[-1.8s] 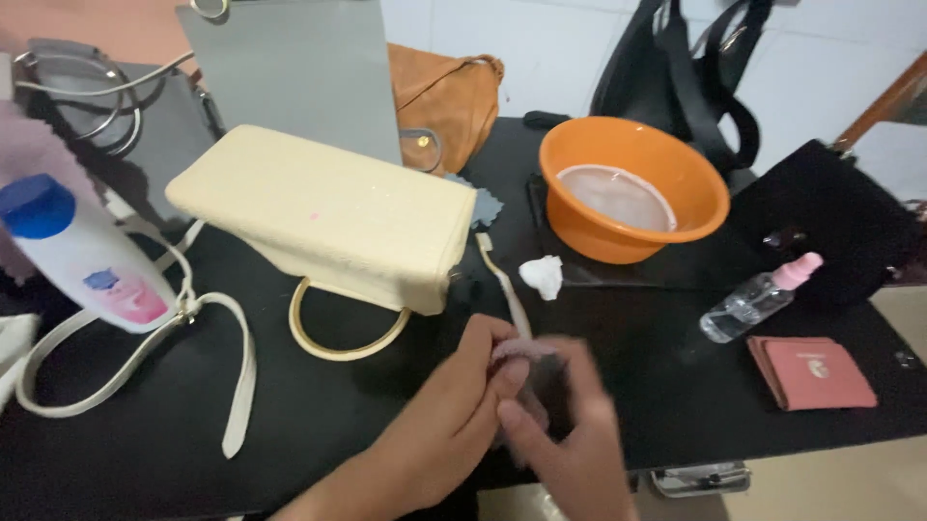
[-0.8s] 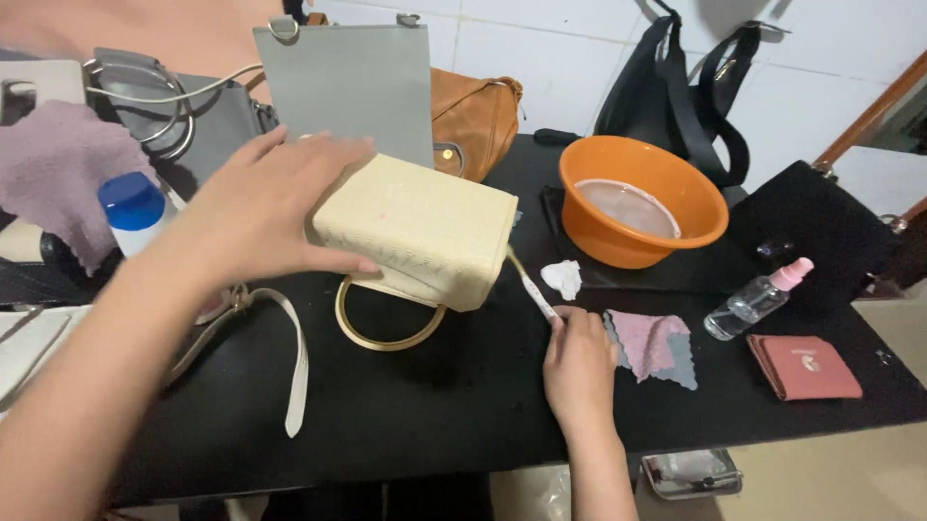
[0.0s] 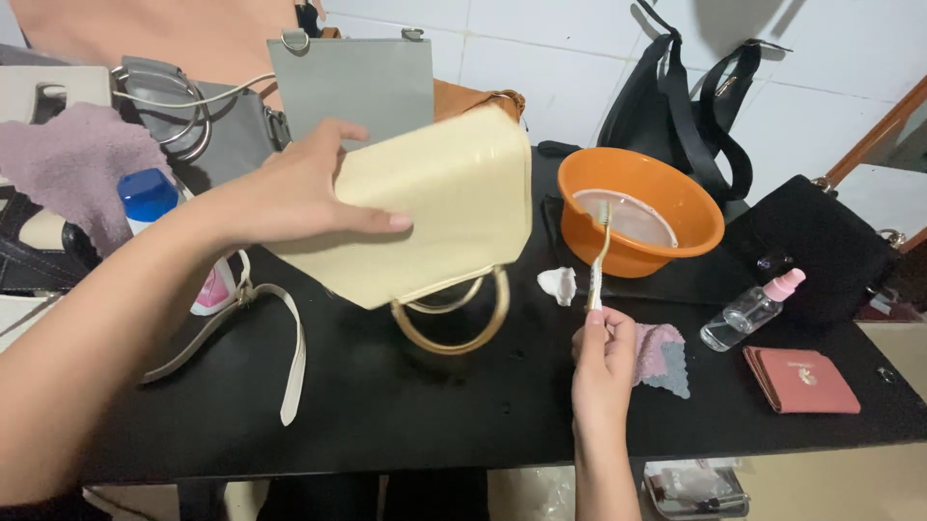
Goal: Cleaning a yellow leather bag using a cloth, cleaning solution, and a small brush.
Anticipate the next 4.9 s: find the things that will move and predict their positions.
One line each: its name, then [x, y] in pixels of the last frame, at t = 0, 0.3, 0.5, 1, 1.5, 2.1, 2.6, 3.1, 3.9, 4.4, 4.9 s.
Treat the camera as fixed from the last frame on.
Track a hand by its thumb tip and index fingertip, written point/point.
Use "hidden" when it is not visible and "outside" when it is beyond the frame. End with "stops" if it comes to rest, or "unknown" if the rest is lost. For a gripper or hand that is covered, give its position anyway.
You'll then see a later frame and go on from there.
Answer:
yellow leather handbag: [413, 210] [416, 217] [418, 253] [420, 264] [425, 296] [424, 295] [426, 292] [426, 292] [427, 287] [422, 266] [428, 265]
toothbrush: [598, 268] [615, 264] [611, 262] [559, 289] [546, 276] [533, 302] [551, 304] [546, 317] stops
clear spray bottle with pink nozzle: [749, 311] [749, 311] [749, 311] [749, 311] [749, 311] [749, 311] [749, 311] [749, 309] [515, 230] stops
left hand: [406, 227]/[360, 137] [390, 187]/[416, 200] [389, 216]/[417, 250] [394, 253]/[417, 265] [397, 282]/[410, 259] [370, 280]/[355, 231] [359, 396]/[350, 338] [359, 384]/[356, 323] [400, 386]/[401, 326] [396, 356]/[411, 309] [401, 356]/[413, 312]
right hand: [598, 317]/[591, 318] [610, 316]/[602, 317] [606, 314]/[597, 316] [567, 319]/[567, 325] [551, 321]/[560, 307] [537, 338]/[541, 339] [546, 331]/[557, 313] [726, 305]/[778, 294] [506, 259]/[490, 188] [506, 265]/[491, 203] [515, 258]/[502, 198]

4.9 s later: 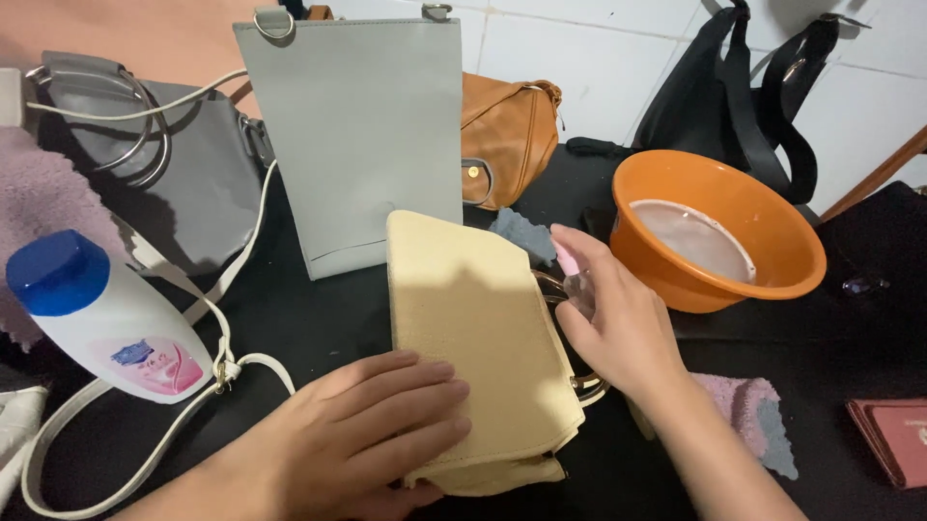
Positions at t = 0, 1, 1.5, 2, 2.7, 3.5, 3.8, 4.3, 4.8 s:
yellow leather handbag: [478, 347] [478, 352] [475, 351] [468, 347] [468, 348] [458, 360] stops
clear spray bottle with pink nozzle: [575, 281] [576, 326] [571, 360] [531, 390] [570, 365] [455, 241] [463, 216] [533, 289] [589, 344]
left hand: [449, 489]/[465, 426] [443, 489]/[444, 384] [442, 486]/[433, 386] [442, 484]/[444, 400] [445, 473]/[450, 448] [420, 492]/[414, 344] [420, 487]/[425, 375] [419, 478]/[431, 443] [423, 483]/[444, 398]
right hand: [577, 311]/[558, 233] [580, 334]/[550, 280] [563, 350]/[538, 330] [504, 389]/[497, 407] [569, 356]/[525, 330] [490, 271]/[431, 223] [487, 240]/[446, 203] [556, 303]/[497, 267] [612, 363]/[551, 318]

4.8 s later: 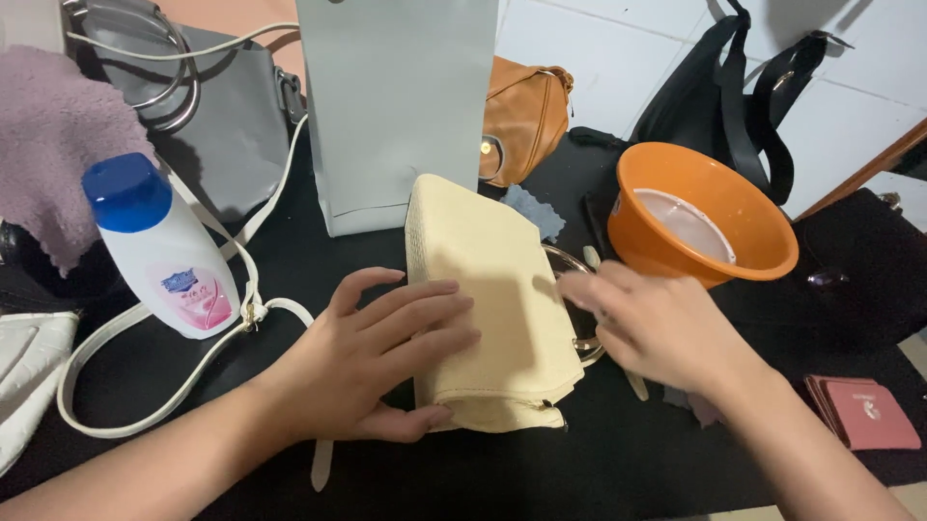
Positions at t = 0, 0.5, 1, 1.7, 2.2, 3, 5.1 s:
yellow leather handbag: [490, 304] [495, 301] [501, 306] [476, 302] [478, 300] [477, 298] [469, 298]
toothbrush: [629, 369] [629, 369] [629, 369] [629, 369] [629, 369] [621, 313] [587, 425]
clear spray bottle with pink nozzle: [591, 307] [689, 264] [832, 342] [812, 346] stops
left hand: [453, 408]/[475, 334] [455, 403]/[476, 350] [453, 402]/[473, 361] [409, 388]/[391, 360] [405, 376]/[381, 374] [405, 374]/[373, 376] [411, 359]/[363, 374]
right hand: [613, 323]/[560, 281] [663, 286]/[696, 218] [826, 315]/[877, 313] [827, 323]/[866, 323] [819, 325]/[867, 323] [605, 348]/[632, 360] [613, 492]/[618, 461]

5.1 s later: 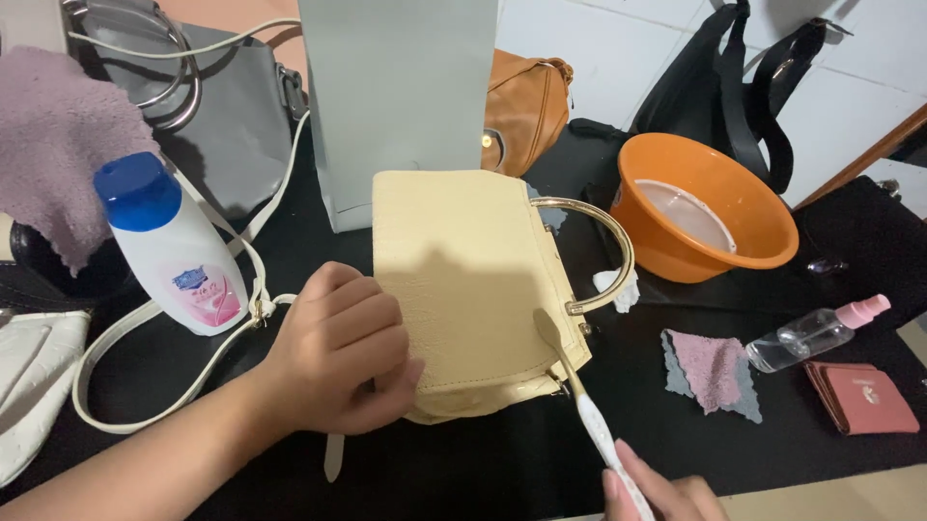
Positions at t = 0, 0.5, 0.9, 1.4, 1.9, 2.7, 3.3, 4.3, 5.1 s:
toothbrush: [588, 412] [537, 433] [471, 447] [467, 426] [474, 415] [558, 400] [602, 390] [534, 403] [558, 419]
left hand: [415, 350]/[368, 365] [418, 348]/[368, 364] [408, 343]/[363, 363] [417, 348]/[367, 364] [413, 348]/[367, 364] [409, 346]/[367, 363] [408, 346]/[365, 364] [427, 355]/[378, 367] [434, 371]/[376, 372]
right hand: [615, 479]/[619, 448] [574, 471]/[570, 484] [503, 495]/[508, 478] [493, 459]/[502, 492] [506, 508]/[495, 449] [576, 444]/[570, 429] [615, 448]/[612, 423] [553, 439]/[551, 468] [595, 458]/[583, 489]

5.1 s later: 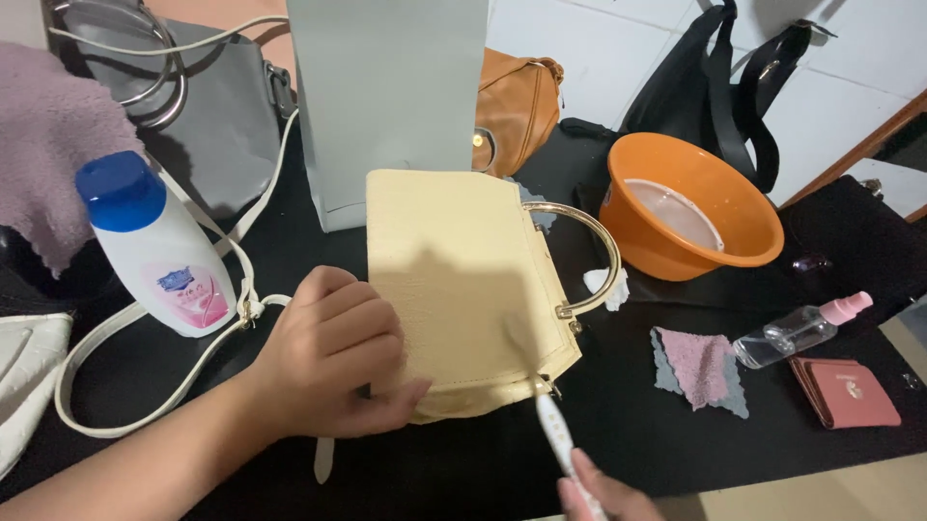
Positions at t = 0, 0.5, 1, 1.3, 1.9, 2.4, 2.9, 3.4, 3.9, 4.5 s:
toothbrush: [550, 417] [472, 418] [537, 382] [489, 398] [501, 365] [510, 330] [496, 315] [510, 280] [521, 233] [451, 260]
left hand: [426, 371]/[368, 372] [431, 375]/[365, 370] [425, 390]/[365, 364] [427, 388]/[369, 360] [427, 386]/[367, 362] stops
right hand: [587, 454]/[575, 485] [507, 476]/[492, 475] [555, 429]/[544, 416] [529, 466]/[506, 430] [522, 418]/[521, 397] [531, 380]/[537, 365] [529, 362]/[530, 346] [541, 315]/[539, 308] [537, 269]/[542, 263] [475, 295]/[479, 289]

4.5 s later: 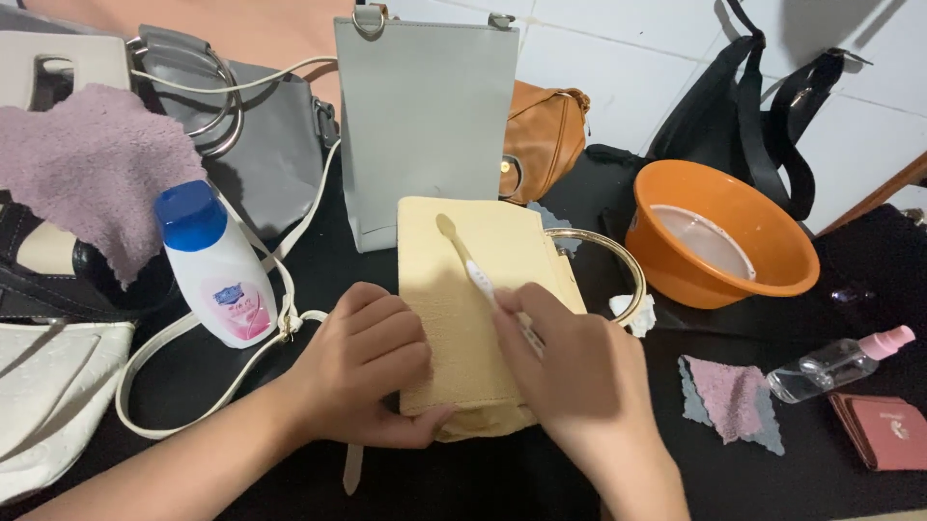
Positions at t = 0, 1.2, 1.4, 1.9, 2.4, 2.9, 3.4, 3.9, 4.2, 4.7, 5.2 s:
yellow leather handbag: [478, 314] [497, 315] [499, 319] [504, 317] [509, 315] [508, 315] [503, 316] [505, 309] [508, 303] stops
toothbrush: [481, 281] [561, 314] [564, 336] [575, 361] [541, 375] [540, 421] [556, 334] [539, 240] [543, 248] [534, 237] [548, 243]
left hand: [458, 397]/[400, 376] [481, 413]/[445, 377] [488, 412]/[468, 375] [466, 421]/[465, 290] [460, 422]/[451, 251] [462, 419]/[455, 255] [455, 409]/[452, 270] [454, 399]/[444, 268] [457, 403]/[450, 270] stops
right hand: [504, 315]/[507, 310] [570, 327]/[565, 322] [586, 353]/[579, 339] [591, 402]/[583, 381] [569, 426]/[558, 393] [573, 476]/[567, 435] [592, 378]/[572, 346] [570, 255]/[554, 253] [567, 268]/[564, 271] [556, 263]/[557, 269] [567, 270]/[568, 279]

